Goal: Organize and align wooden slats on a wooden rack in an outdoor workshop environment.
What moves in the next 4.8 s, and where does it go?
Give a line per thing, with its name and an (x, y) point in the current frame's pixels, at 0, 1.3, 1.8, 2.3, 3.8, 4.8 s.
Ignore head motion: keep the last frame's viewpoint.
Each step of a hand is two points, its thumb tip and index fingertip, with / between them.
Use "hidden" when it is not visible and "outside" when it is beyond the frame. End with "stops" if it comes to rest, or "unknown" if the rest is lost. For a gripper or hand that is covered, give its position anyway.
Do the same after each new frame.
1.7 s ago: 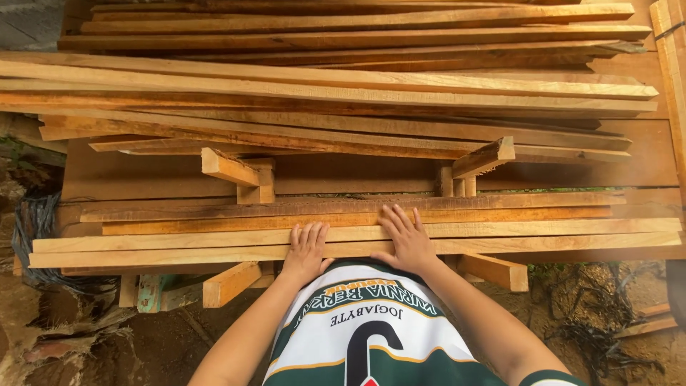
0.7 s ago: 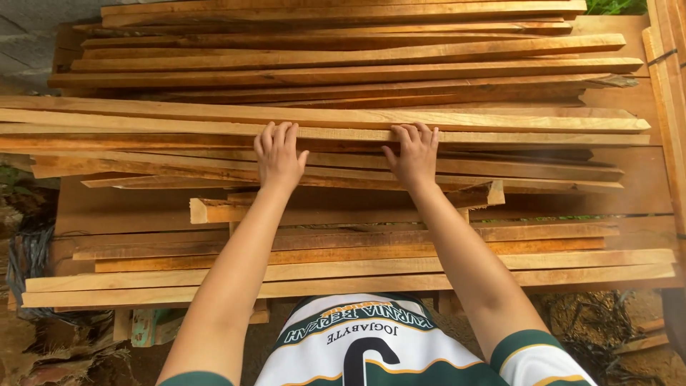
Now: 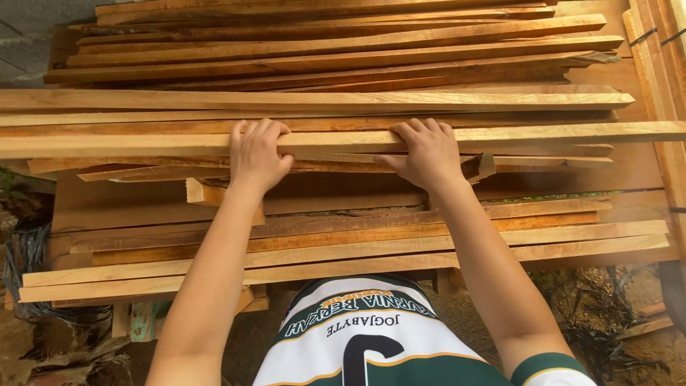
long pale wooden slat: (343, 140) (337, 253) (339, 250) (342, 251) stops
left hand: (286, 157)/(285, 134) (324, 271)/(312, 247) (327, 268)/(315, 243) (330, 269)/(310, 251) (323, 270)/(313, 248) (336, 302)/(318, 248)
right hand: (382, 160)/(392, 129) (384, 254)/(388, 242) (379, 253)/(387, 238) (382, 261)/(390, 245) (375, 261)/(381, 245) (350, 239)/(365, 232)

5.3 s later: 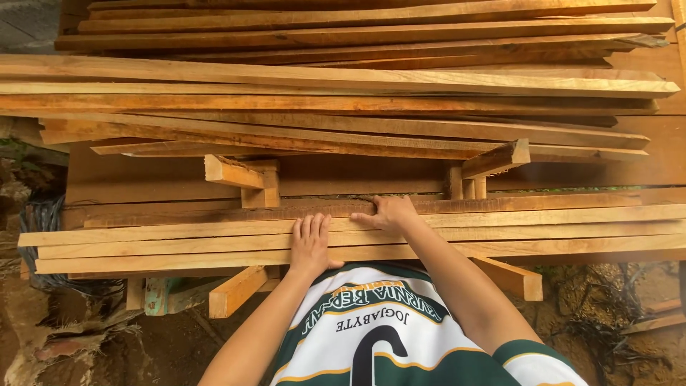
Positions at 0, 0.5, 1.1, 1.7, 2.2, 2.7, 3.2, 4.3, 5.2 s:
long pale wooden slat: (343, 78) (343, 78) (357, 78) (357, 187) (351, 208) (346, 211) (348, 208) (347, 205) (348, 212)
left hand: (339, 266)/(326, 216) (343, 196)/(331, 190) (308, 99)/(302, 79) (317, 207)/(307, 183) (323, 217)/(318, 200) (324, 223)/(312, 205) (327, 226)/(317, 205) (331, 228)/(317, 201) (321, 225)/(316, 206)
right hand: (352, 216)/(374, 207) (372, 159)/(378, 150) (393, 102)/(394, 76) (419, 195)/(419, 175) (397, 213)/(398, 194) (391, 207)/(393, 199) (389, 215)/(396, 199) (387, 213)/(390, 195) (392, 218)/(396, 202)

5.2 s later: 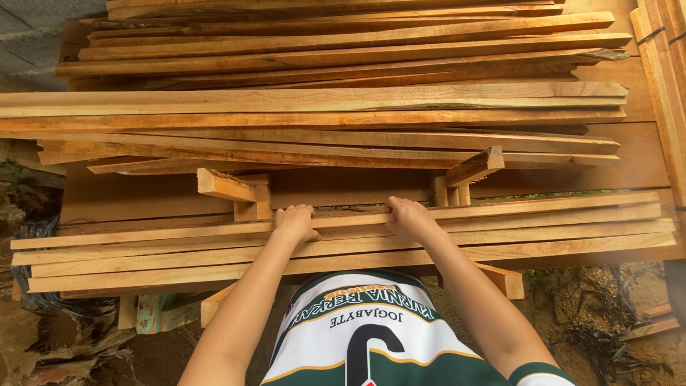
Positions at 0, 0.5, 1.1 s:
right hand: (387, 227)/(390, 212) (372, 225)/(378, 208) (371, 221)/(378, 209)

